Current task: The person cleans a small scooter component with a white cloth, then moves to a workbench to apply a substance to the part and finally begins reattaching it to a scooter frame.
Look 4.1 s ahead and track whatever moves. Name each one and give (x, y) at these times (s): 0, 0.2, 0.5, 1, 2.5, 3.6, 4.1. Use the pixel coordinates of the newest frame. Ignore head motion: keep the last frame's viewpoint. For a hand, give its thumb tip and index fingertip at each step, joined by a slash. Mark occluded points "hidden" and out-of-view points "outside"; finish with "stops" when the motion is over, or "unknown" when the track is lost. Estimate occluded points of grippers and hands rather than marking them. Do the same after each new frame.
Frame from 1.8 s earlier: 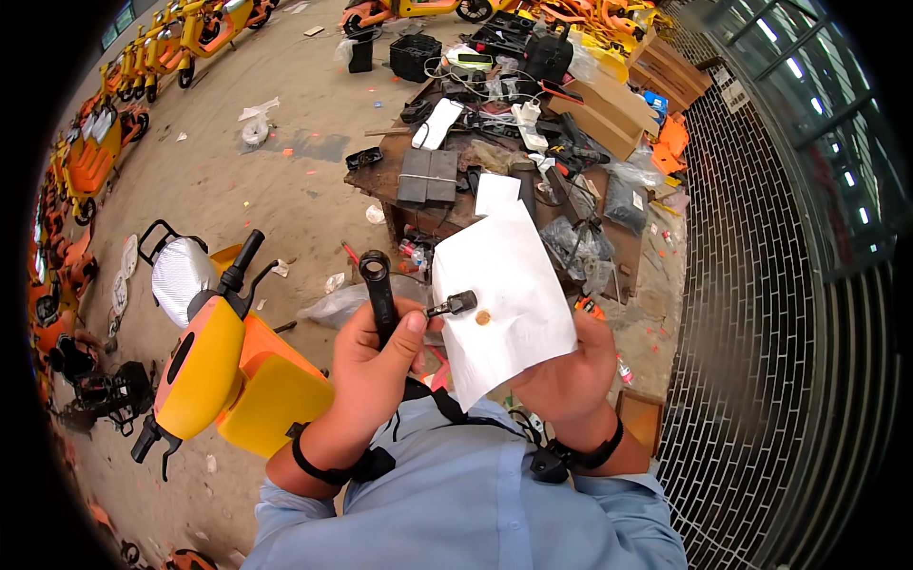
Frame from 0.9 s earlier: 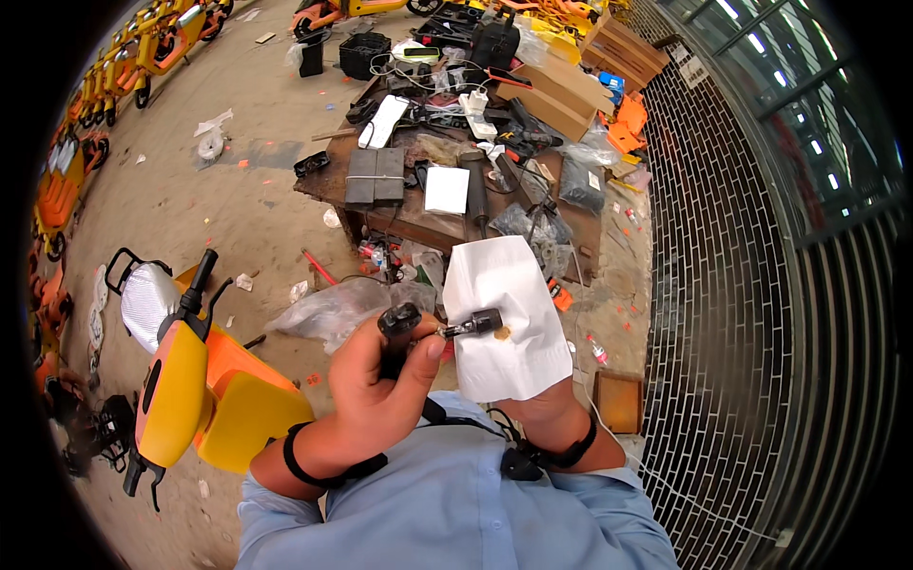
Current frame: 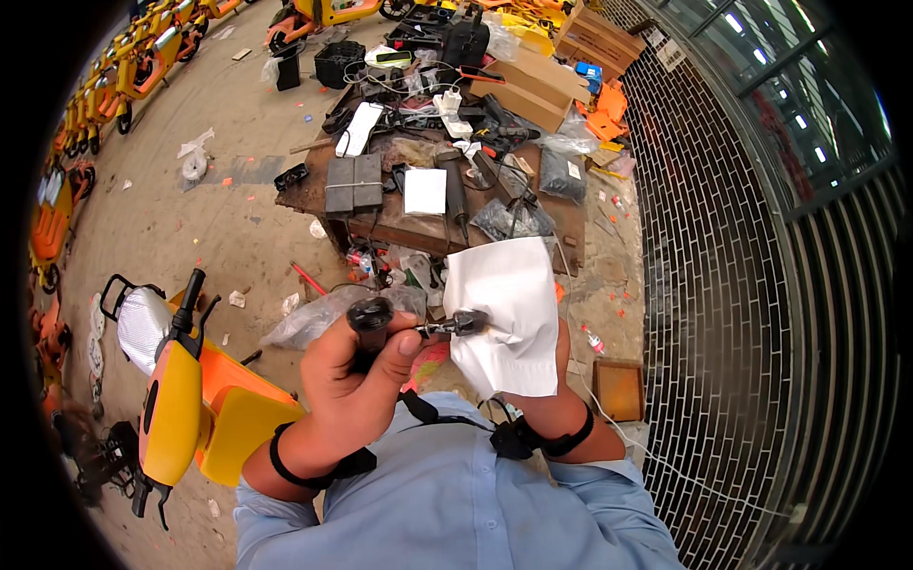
black ring-ended metal arm with socket bit: (374, 335) (360, 330) (380, 327) (413, 337) (416, 325) (458, 384) (452, 336)
white paper tissue: (505, 316) (520, 295) (522, 296) (528, 327) (544, 324) (535, 334) (542, 347)
left hand: (409, 342)/(404, 324) (396, 331)/(393, 317) (418, 331)/(413, 316) (444, 348)/(442, 334) (453, 333)/(439, 330) (457, 357)/(472, 340) (474, 351)/(467, 339)
right hand: (493, 326)/(492, 280) (506, 309)/(506, 262) (517, 298)/(509, 252) (489, 351)/(505, 300) (521, 344)/(524, 314) (519, 343)/(511, 319) (517, 354)/(517, 325)

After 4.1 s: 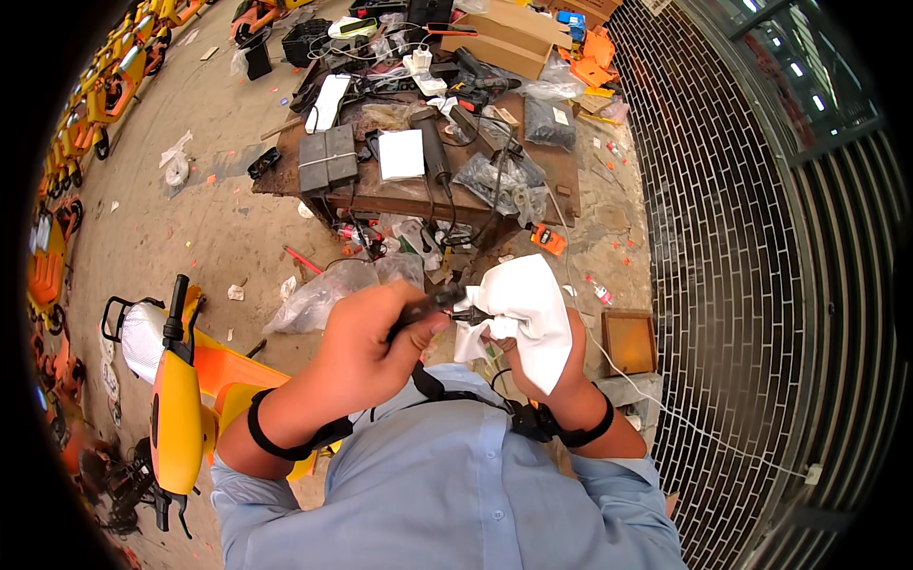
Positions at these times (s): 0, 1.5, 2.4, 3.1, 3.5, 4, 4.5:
black ring-ended metal arm with socket bit: (414, 312) (444, 312) (469, 323) (433, 269) (439, 279) (448, 302) (467, 337)
white paper tissue: (522, 315) (524, 312) (525, 299) (571, 308) (579, 311) (588, 322) (586, 333)
left hand: (441, 327)/(432, 314) (460, 319)/(460, 304) (466, 312)/(478, 298) (465, 275)/(469, 280) (473, 282)/(478, 289) (487, 304)/(488, 302) (495, 328)/(497, 304)
right hand: (493, 326)/(490, 292) (501, 321)/(499, 294) (521, 300)/(508, 276) (567, 317)/(567, 274) (561, 332)/(561, 283) (546, 331)/(565, 294) (539, 341)/(561, 305)

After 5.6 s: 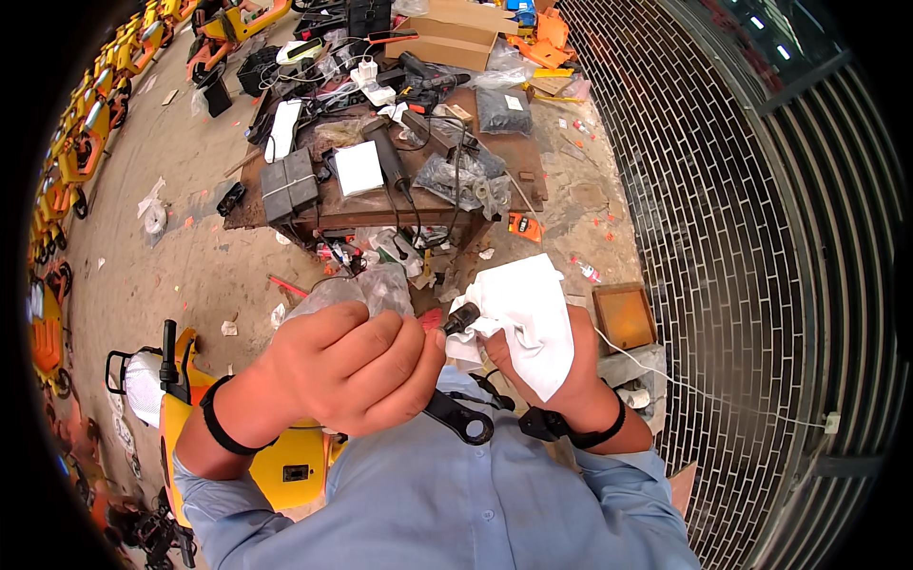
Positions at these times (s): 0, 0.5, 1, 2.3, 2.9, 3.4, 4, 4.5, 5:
black ring-ended metal arm with socket bit: (432, 403) (382, 372) (362, 324) (399, 340) (394, 372) (416, 381) (387, 312) (401, 307) (410, 330)
white paper tissue: (522, 316) (556, 291) (549, 299) (500, 281) (549, 258) (535, 256) (552, 252) (514, 270) (424, 286)
left hand: (417, 343)/(428, 341) (412, 336)/(406, 320) (403, 326)/(407, 314) (422, 315)/(415, 300) (423, 340)/(415, 321) (424, 346)/(430, 332) (421, 320)/(419, 319) (430, 323)/(430, 325) (443, 340)/(436, 352)
right hand: (482, 339)/(484, 303) (548, 296)/(543, 255) (512, 310)/(515, 277) (465, 289)/(463, 271) (523, 255)/(515, 244) (496, 274)/(502, 248) (521, 267)/(520, 249) (519, 310)/(504, 257) (459, 312)/(422, 290)

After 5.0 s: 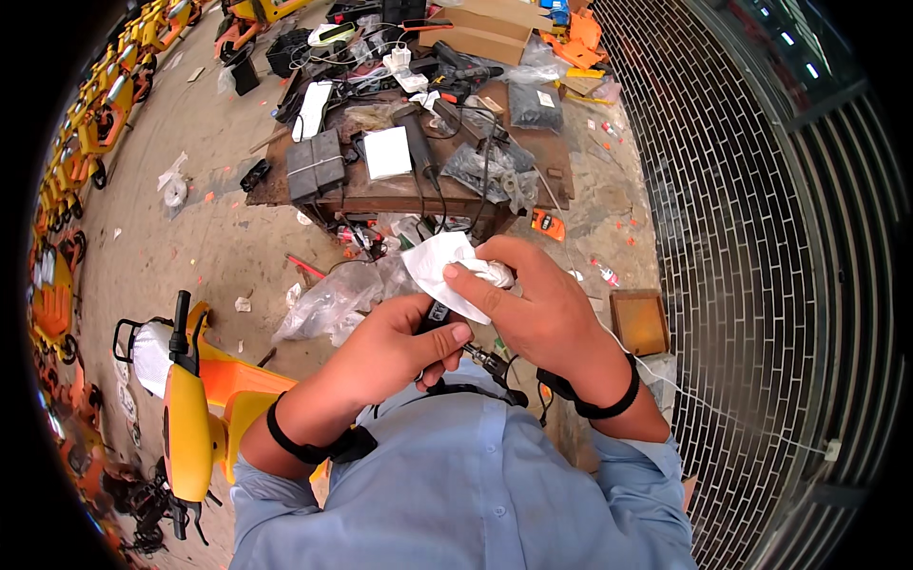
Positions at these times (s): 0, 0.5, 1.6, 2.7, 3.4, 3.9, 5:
black ring-ended metal arm with socket bit: (435, 315) (432, 319) (444, 307) (446, 285) (443, 278) (447, 273) (449, 263)
white paper tissue: (454, 271) (454, 280) (500, 281) (550, 243) (546, 254) (526, 244) (508, 245)
left hand: (468, 328)/(459, 339) (466, 329)/(451, 347) (468, 329)/(456, 339) (467, 305)/(460, 314) (466, 298)/(460, 306) (460, 294)/(447, 297) (459, 282)/(443, 287)
right hand: (487, 301)/(453, 274) (483, 316)/(454, 285) (515, 285)/(518, 257) (554, 227)/(541, 198) (557, 224)/(524, 210) (530, 238)/(516, 239) (497, 252)/(507, 223)

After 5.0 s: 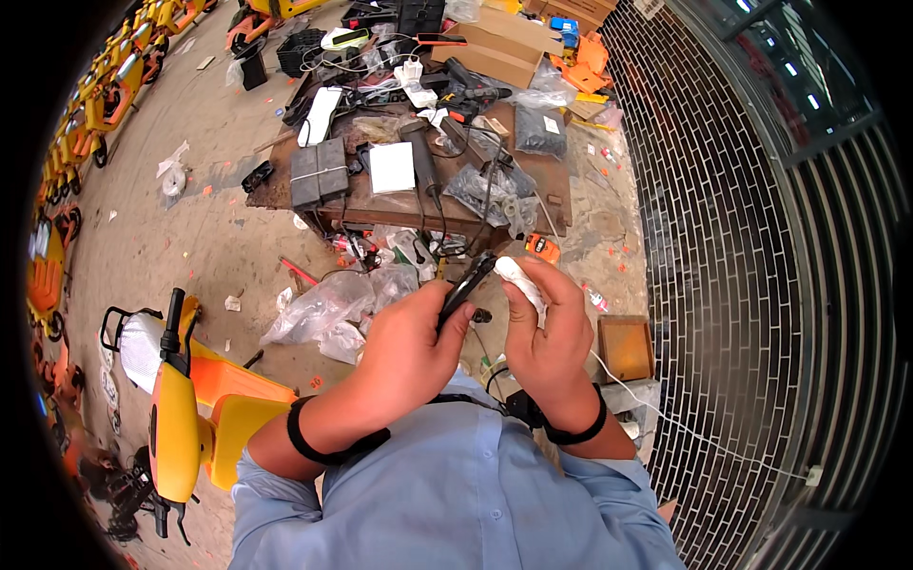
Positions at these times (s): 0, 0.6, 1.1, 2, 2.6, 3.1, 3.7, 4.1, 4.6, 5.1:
white paper tissue: (519, 282) (506, 287) (504, 285) (501, 284) (494, 295) (486, 286) (478, 277) (480, 274) (485, 285) (481, 303)
left hand: (467, 313)/(451, 315) (456, 310)/(448, 303) (436, 307)/(439, 280) (436, 306)/(441, 278) (438, 316)/(440, 284) (434, 321)/(436, 288) (431, 320)/(430, 288) (424, 318)/(427, 289) (433, 323)/(438, 298) (420, 325)/(433, 291)
right hand: (508, 288)/(521, 262) (494, 288)/(503, 276) (494, 293)/(511, 265) (490, 301)/(521, 266) (515, 286)/(498, 276) (506, 285)/(492, 290) (492, 288)/(495, 283) (491, 292)/(502, 272) (496, 300)/(503, 282) (501, 317)/(488, 290)

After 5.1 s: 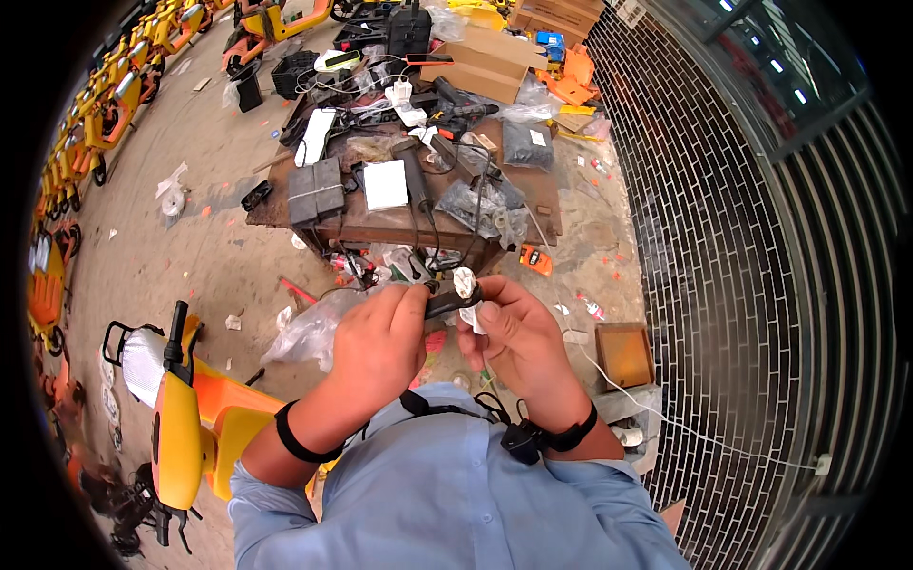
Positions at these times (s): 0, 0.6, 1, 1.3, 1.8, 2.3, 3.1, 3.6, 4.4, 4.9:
black ring-ended metal arm with socket bit: (439, 305) (435, 311) (429, 309) (422, 307) (427, 306) (434, 302) (399, 293) (410, 321) (423, 331) (418, 343)
white paper tissue: (468, 298) (460, 291) (452, 294) (448, 293) (447, 281) (460, 290) (533, 275) (525, 278) (452, 293) (447, 301)
left hand: (413, 322)/(423, 289) (411, 329)/(421, 301) (407, 327)/(413, 303) (416, 321)/(409, 307) (410, 324)/(410, 302) (408, 324)/(413, 292) (423, 315)/(418, 324) (425, 352)/(426, 363) (444, 355)/(439, 366) (438, 374)/(429, 377)
right hand: (486, 309)/(475, 286) (473, 309)/(474, 296) (476, 305)/(455, 303) (450, 316)/(468, 287) (461, 300)/(470, 285) (483, 296)/(467, 290) (545, 289)/(540, 283) (534, 294)/(533, 286) (472, 307)/(471, 286) (472, 306)/(463, 288)

